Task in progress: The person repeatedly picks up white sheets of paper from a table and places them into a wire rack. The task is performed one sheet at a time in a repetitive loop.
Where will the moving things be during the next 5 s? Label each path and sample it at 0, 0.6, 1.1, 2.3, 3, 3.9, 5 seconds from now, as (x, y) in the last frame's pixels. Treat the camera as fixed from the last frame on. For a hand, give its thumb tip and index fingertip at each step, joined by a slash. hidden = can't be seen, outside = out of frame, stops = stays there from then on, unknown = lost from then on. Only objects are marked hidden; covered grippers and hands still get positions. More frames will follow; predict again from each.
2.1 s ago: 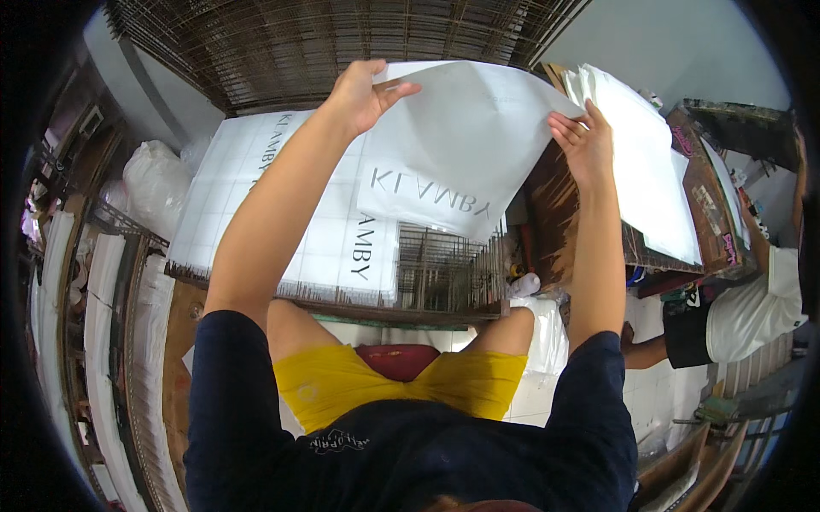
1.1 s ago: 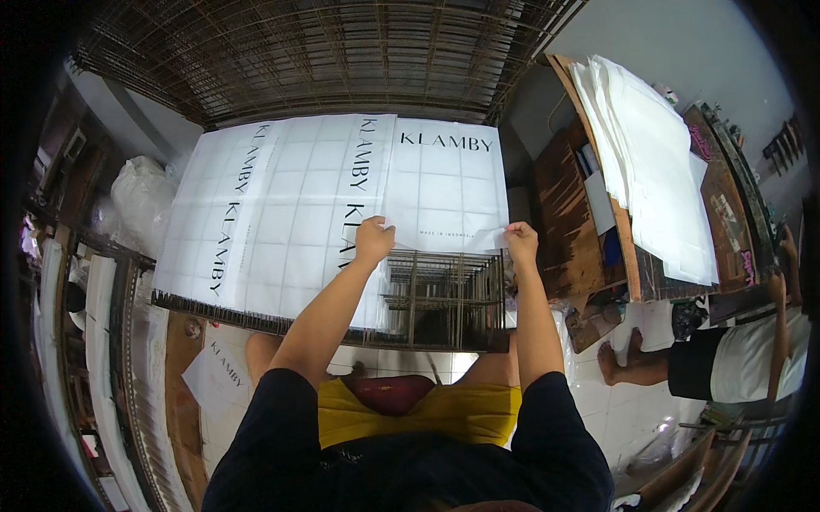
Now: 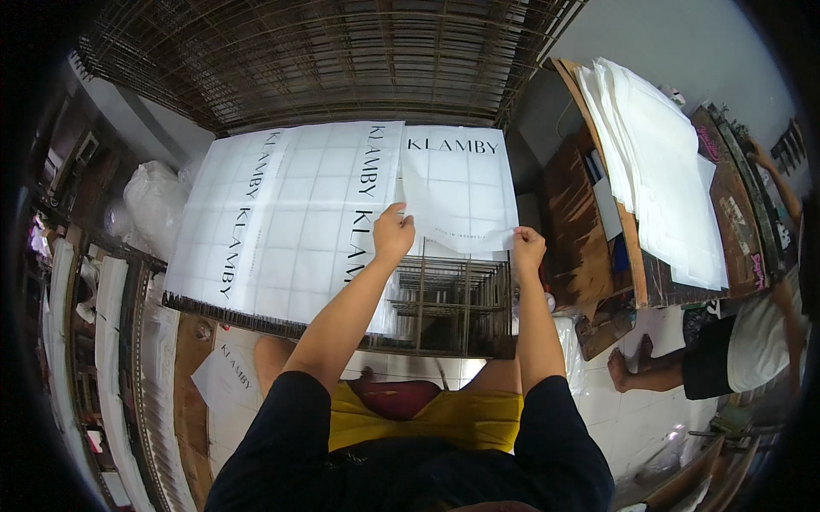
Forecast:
hinged wire rack shelf: (340, 41) (340, 41) outside (367, 227) stops
white KLAMBY printed sheet: hidden hidden hidden (692, 218) (672, 210) (472, 283) (163, 226)
left hand: (410, 219)/(404, 207) (391, 172)/(373, 132) outside (352, 365)/(345, 347) (506, 378)/(515, 347) (384, 177)/(426, 193) (417, 407)/(411, 390)
right hand: (519, 234)/(518, 230) (525, 252)/(531, 245) (561, 342)/(564, 339) (739, 293)/(717, 275) (697, 287)/(690, 274) (617, 297)/(580, 277) (127, 134)/(126, 126)

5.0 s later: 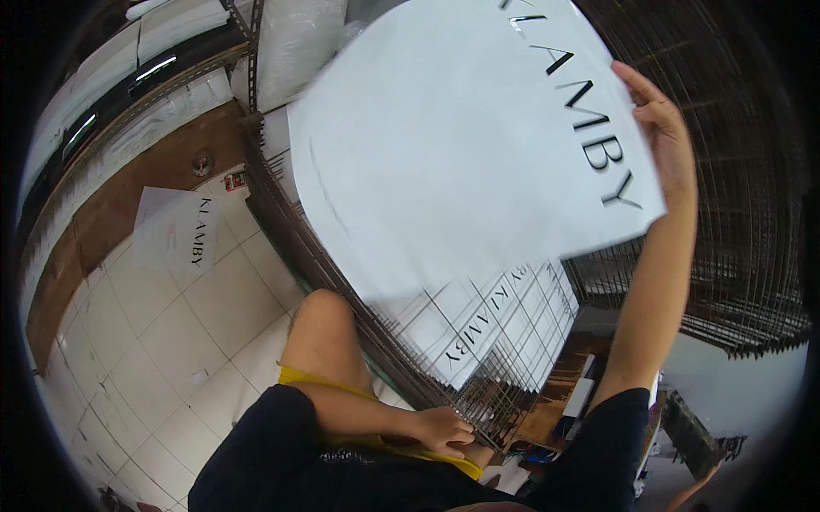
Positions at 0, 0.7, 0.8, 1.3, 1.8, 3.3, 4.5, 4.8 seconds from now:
white KLAMBY printed sheet: (468, 147) (434, 114) (433, 114) (434, 117) (437, 116) (434, 108) stops
left hand: (461, 456)/(459, 441) (456, 448)/(463, 430) (456, 448)/(462, 430) (454, 448)/(460, 430) (452, 448)/(456, 431) (414, 442)/(419, 428) (426, 444)/(428, 433) (480, 470)/(482, 458)
right hand: (634, 118)/(611, 75) (480, 167)/(490, 159) (481, 170)/(490, 162) (486, 174)/(496, 164) (486, 174)/(495, 165) (584, 423)/(598, 419) (603, 479)/(597, 465) (587, 477)/(588, 468)

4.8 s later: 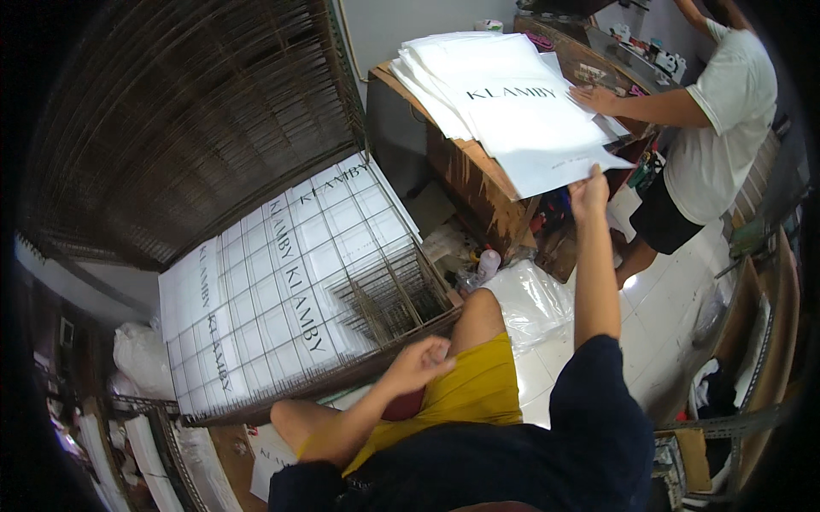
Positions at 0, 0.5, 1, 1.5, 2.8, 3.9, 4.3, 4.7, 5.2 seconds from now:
white KLAMBY printed sheet: (536, 128) (523, 174) (360, 318) (260, 380) (249, 250) (256, 241) stops
left hand: (455, 360)/(452, 343) (440, 186)/(448, 185) (255, 264)/(286, 256) (175, 381)/(191, 368) (271, 438)/(277, 429) (270, 439)/(276, 430) (269, 437)/(275, 430) (310, 410)/(307, 410) (410, 393)/(406, 389)
right hand: (599, 165)/(589, 157) (523, 248)/(519, 224) (487, 234)/(456, 238) (367, 293)/(340, 276) (313, 215)/(307, 200) (322, 216)/(318, 203) (340, 226)/(331, 211) (510, 185)/(518, 173) (512, 198)/(528, 180)

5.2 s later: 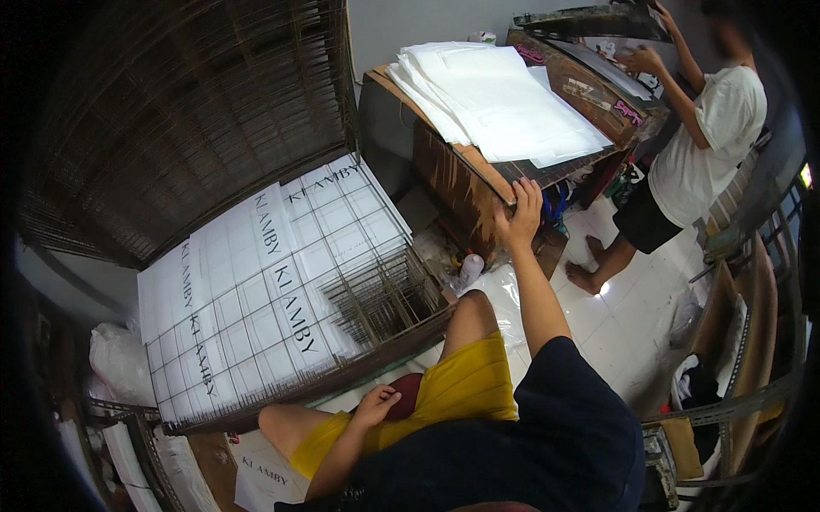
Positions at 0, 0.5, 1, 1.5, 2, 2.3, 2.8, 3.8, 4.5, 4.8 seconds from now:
white KLAMBY printed sheet: hidden hidden (518, 110) (516, 122) (510, 181) (469, 214) (324, 335) (124, 391) (186, 372) (189, 367)
left hand: (401, 396)/(396, 393) (394, 394)/(390, 390) (394, 394)/(388, 390) (414, 384)/(406, 376) (463, 200)/(468, 207) (379, 185)/(397, 180) (204, 341)/(221, 326) (291, 442)/(279, 446) (293, 441)/(285, 444) (294, 441)/(286, 444)
right hand: (500, 200)/(516, 183) (502, 206)/(515, 188) (613, 141)/(582, 139) (566, 151)/(557, 147) (518, 232)/(506, 220) (502, 231)/(477, 224) (400, 255)/(386, 255) (114, 343)/(104, 328) (218, 362)/(210, 337) (226, 357)/(218, 333)

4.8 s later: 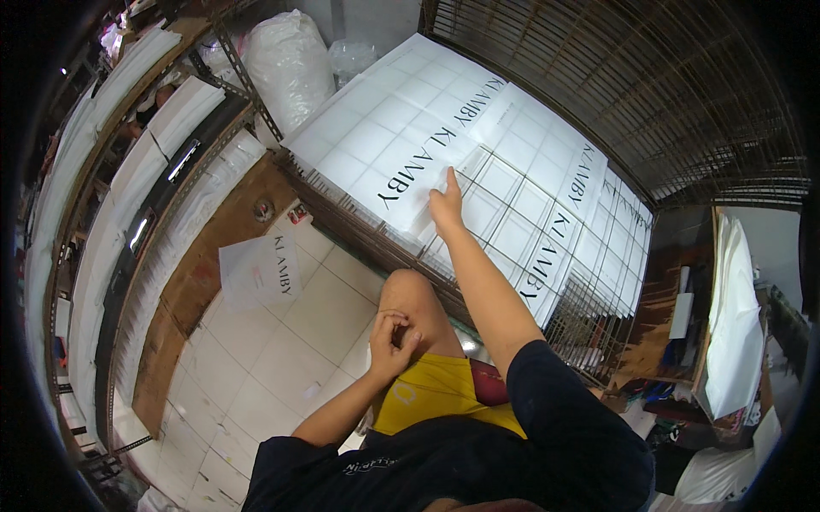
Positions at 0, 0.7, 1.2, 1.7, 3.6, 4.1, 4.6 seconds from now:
white KLAMBY printed sheet: (378, 147) (381, 150) (382, 150) (381, 147) (356, 133) stops
right hand: (433, 193)/(450, 168) (444, 189)/(456, 161) (445, 193)/(459, 167) (443, 191)/(460, 167) (692, 504)/(718, 484) (695, 491)/(721, 470) unknown

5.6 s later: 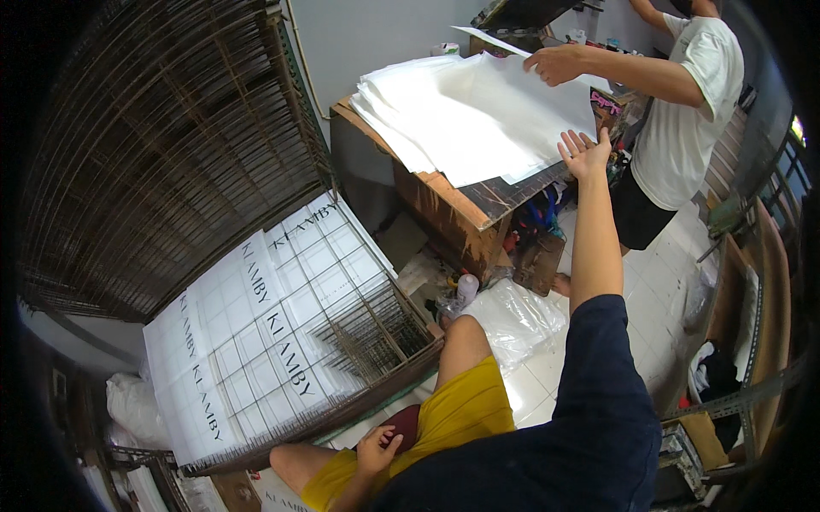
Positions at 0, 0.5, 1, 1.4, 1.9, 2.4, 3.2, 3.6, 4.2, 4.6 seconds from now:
white KLAMBY printed sheet: (519, 115) (521, 113) (491, 177) (438, 254) (298, 419) (261, 368) (268, 370) (263, 375) stops
left hand: (401, 438)/(393, 429) (418, 430)/(409, 420) (482, 227)/(484, 232) (333, 226)/(345, 232) (183, 377)/(190, 382) (200, 344)/(199, 349) (335, 458)/(352, 443) (314, 447)/(334, 435) stops
right hand: (604, 128)/(581, 134) (581, 148)/(569, 147) (521, 226)/(500, 218) (474, 249)/(437, 254) (389, 327)/(377, 320) (325, 319)/(320, 316) (314, 319)/(311, 312) (313, 323)/(312, 309) (321, 326)/(317, 311) (370, 297)/(367, 281)

